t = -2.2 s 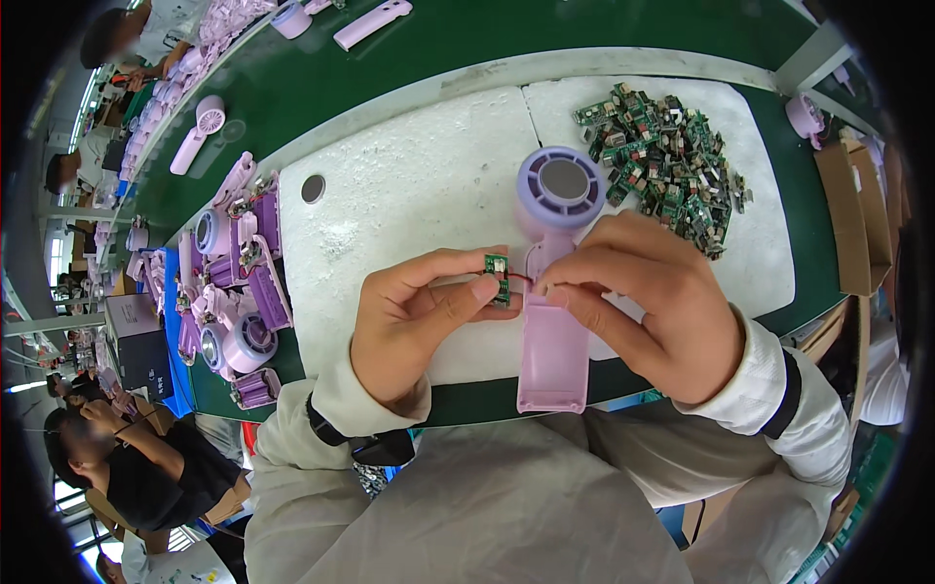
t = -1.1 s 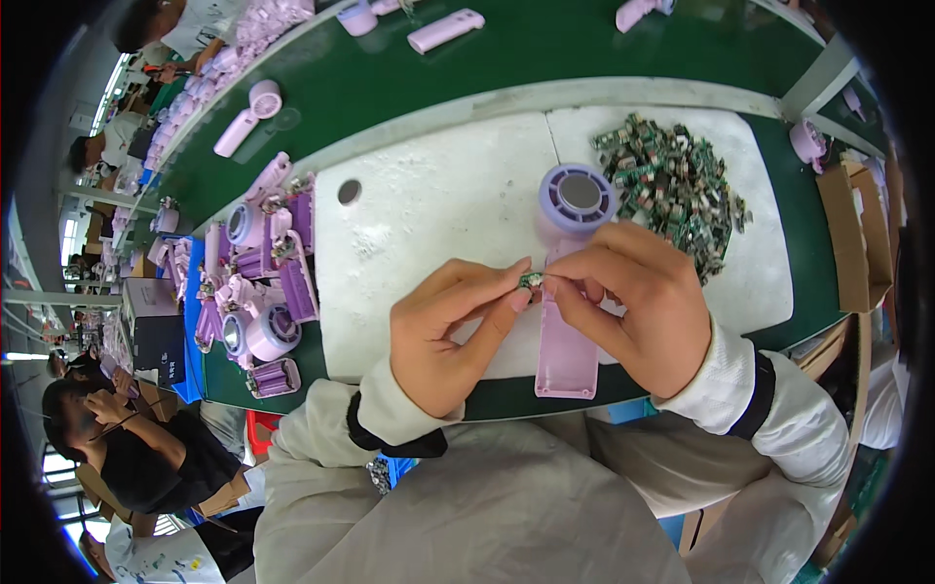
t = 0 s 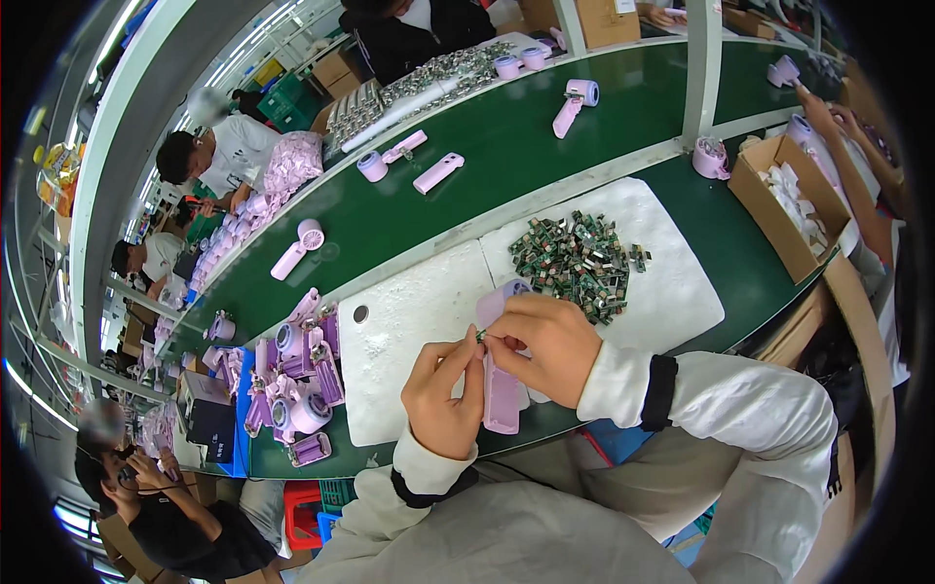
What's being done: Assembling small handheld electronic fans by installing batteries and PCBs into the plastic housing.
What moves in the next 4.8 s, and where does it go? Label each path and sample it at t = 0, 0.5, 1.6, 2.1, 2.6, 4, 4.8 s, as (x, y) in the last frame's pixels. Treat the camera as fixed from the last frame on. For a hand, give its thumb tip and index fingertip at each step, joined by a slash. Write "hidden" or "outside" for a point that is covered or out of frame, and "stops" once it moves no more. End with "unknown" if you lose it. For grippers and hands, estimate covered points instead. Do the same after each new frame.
pink fan housing with lavender head: (503, 355) (496, 350) (464, 167) stops
small green circuit board: (481, 337) (460, 342) (417, 173) stops
pink fan housing with lavender head: (298, 250) (298, 250) (325, 230) (353, 223) (475, 305) (464, 322) (473, 320)
small green circuit board: hidden hidden hidden hidden hidden (494, 266) (458, 402)
left hand: (476, 358)/(476, 330) (479, 369)/(459, 311) (311, 251)/(302, 235) (337, 256)/(332, 245) (475, 354)/(464, 346) (486, 278)/(483, 264) (451, 393)/(465, 383)
right hand: (497, 349)/(503, 342) (482, 344)/(489, 337) (533, 361)/(533, 352) (528, 368)/(531, 361) (554, 309)/(573, 303) (579, 312)/(567, 299) (485, 339)/(462, 326)

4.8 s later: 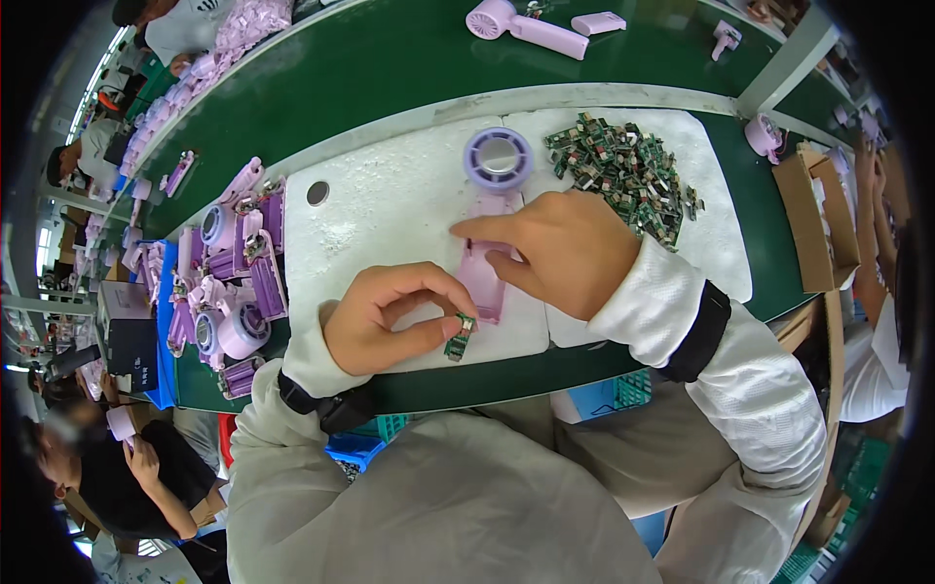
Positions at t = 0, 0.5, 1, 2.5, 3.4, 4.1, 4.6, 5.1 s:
pink fan housing with lavender head: (489, 222) (511, 249) (519, 253) (494, 292) (499, 281) (494, 292) stops
small green circuit board: (459, 337) hidden hidden (462, 286) (457, 270) (453, 284) (457, 286) (462, 281)
left hand: (450, 323)/(472, 311) (488, 356)/(499, 346) (487, 325)/(498, 314) (475, 304)/(468, 270) (442, 284)/(446, 246) (458, 296)/(459, 271) (474, 303)/(466, 270) (472, 300)/(468, 267)
right hand: (498, 250)/(470, 227) (535, 280)/(500, 268) (516, 260)/(513, 249) (499, 294)/(491, 282) (495, 270)/(488, 253) (495, 282)/(491, 273) (497, 289)/(494, 275) (497, 296)/(491, 282)

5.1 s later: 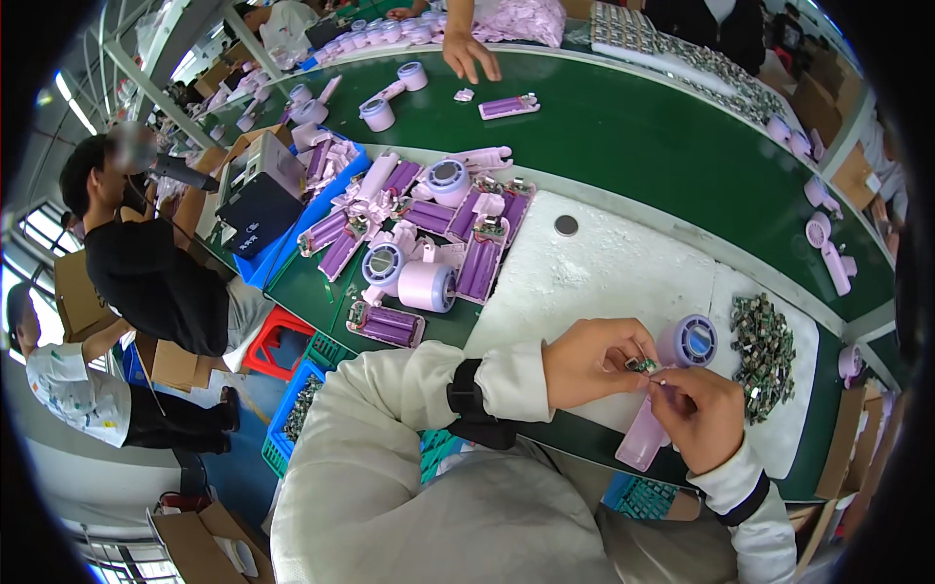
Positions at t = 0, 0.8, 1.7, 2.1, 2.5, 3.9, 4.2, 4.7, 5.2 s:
pink fan housing with lavender head: (665, 391) (661, 385) (662, 395) (656, 371) (666, 379) (664, 375) (665, 372) (655, 366) (660, 353)
small green circuit board: (640, 366) (661, 357) (660, 377) (653, 352) (655, 361) (662, 359) (665, 357) (674, 358) (690, 358)
left hand: (639, 384)/(650, 359) (637, 362)/(655, 343) (634, 383)/(656, 371) (633, 358)/(650, 341) (640, 364)/(658, 351) (637, 368)/(659, 350) (639, 366)/(659, 349) (638, 357)/(656, 344) (645, 356)/(663, 340)
right hand: (659, 391)/(662, 380) (670, 377)/(672, 365) (665, 389)/(669, 376) (674, 375)/(674, 360) (668, 385)/(668, 368) (676, 378)/(678, 368) (679, 374)/(679, 365) (676, 361)/(677, 353) (666, 357)/(666, 354)

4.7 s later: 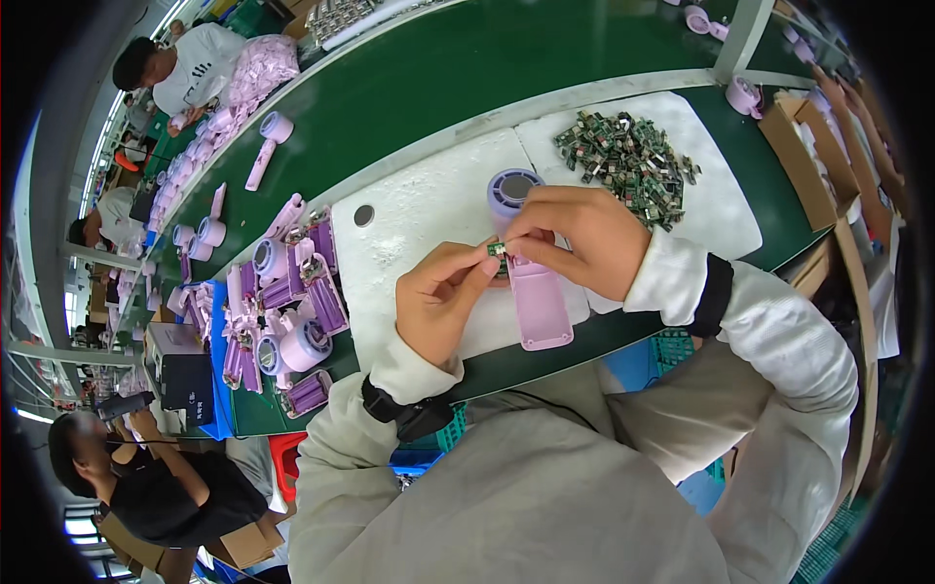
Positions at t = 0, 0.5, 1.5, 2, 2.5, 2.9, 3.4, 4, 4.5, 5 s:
pink fan housing with lavender head: (529, 263) (529, 246) (555, 1) stops
small green circuit board: (498, 255) (521, 240) (570, 9) stops
pink fan housing with lavender head: (269, 146) (269, 146) (269, 146) (269, 146) (309, 117) (321, 115) (343, 122) (515, 258) (513, 274) (562, 282)
left hand: (493, 273)/(499, 249) (503, 265)/(508, 239) (524, 105)/(510, 80) (532, 146)/(534, 137) (308, 85)/(305, 97) (333, 135)/(308, 136) (372, 130)/(357, 134) (506, 298)/(462, 299) (522, 299)/(495, 306) (525, 305)/(511, 300)
right hand: (527, 249)/(523, 241) (523, 250)/(526, 246) (534, 373)/(544, 368) (559, 350)/(563, 347) (562, 345)/(560, 335) (563, 339)/(552, 331) (558, 343)/(557, 329) (572, 252)/(570, 228) (558, 273)/(549, 249) (547, 293)/(530, 278)

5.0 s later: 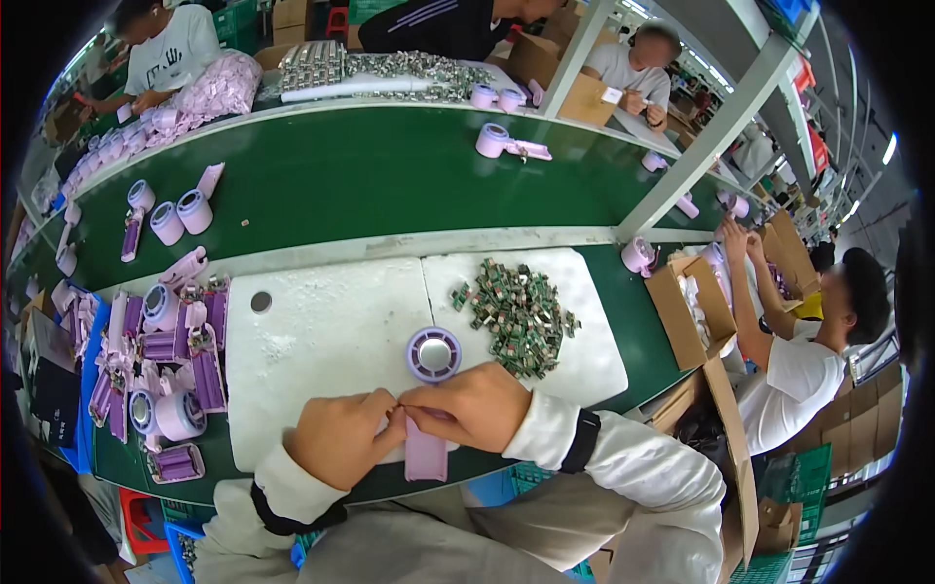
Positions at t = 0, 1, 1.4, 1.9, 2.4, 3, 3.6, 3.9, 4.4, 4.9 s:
pink fan housing with lavender head: (430, 401) (438, 406) (439, 405) (442, 400) (456, 386) (438, 403) (435, 391) (431, 394) (436, 400) (436, 402)
small green circuit board: hidden (388, 376) (369, 346) (360, 344) (371, 364) (385, 391) (404, 387) (400, 387) (399, 397) (399, 402)
left hand: (399, 422)/(385, 414) (412, 387)/(413, 359) (374, 358)/(391, 329) (362, 350)/(386, 324) (380, 349)/(397, 322) (383, 380)/(394, 361) (392, 395)/(406, 367) (389, 399)/(400, 371) (385, 407)/(398, 388) (387, 409)/(400, 401)
right hand: (422, 414)/(407, 399) (428, 423)/(419, 410) (430, 422)/(420, 409) (434, 418)/(428, 403) (446, 399)/(438, 384) (437, 404)/(429, 392) (433, 385)/(430, 378) (429, 391)/(427, 383) (427, 399)/(424, 385) (417, 407)/(419, 391)

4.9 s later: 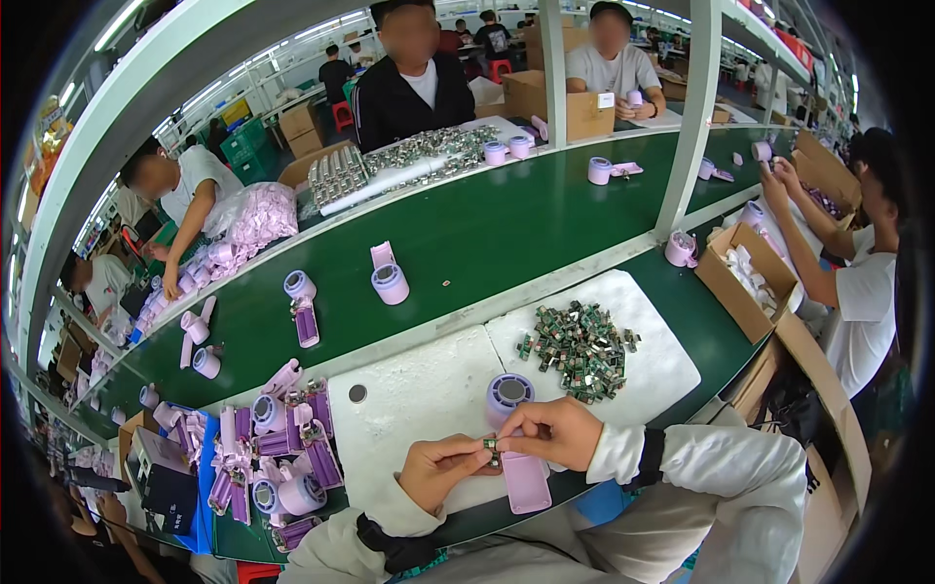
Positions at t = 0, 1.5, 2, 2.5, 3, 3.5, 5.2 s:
right hand: (505, 449)/(505, 435) (514, 478)/(501, 470) (511, 466)/(508, 456) (512, 449)/(515, 436) (561, 244)/(576, 198) unknown

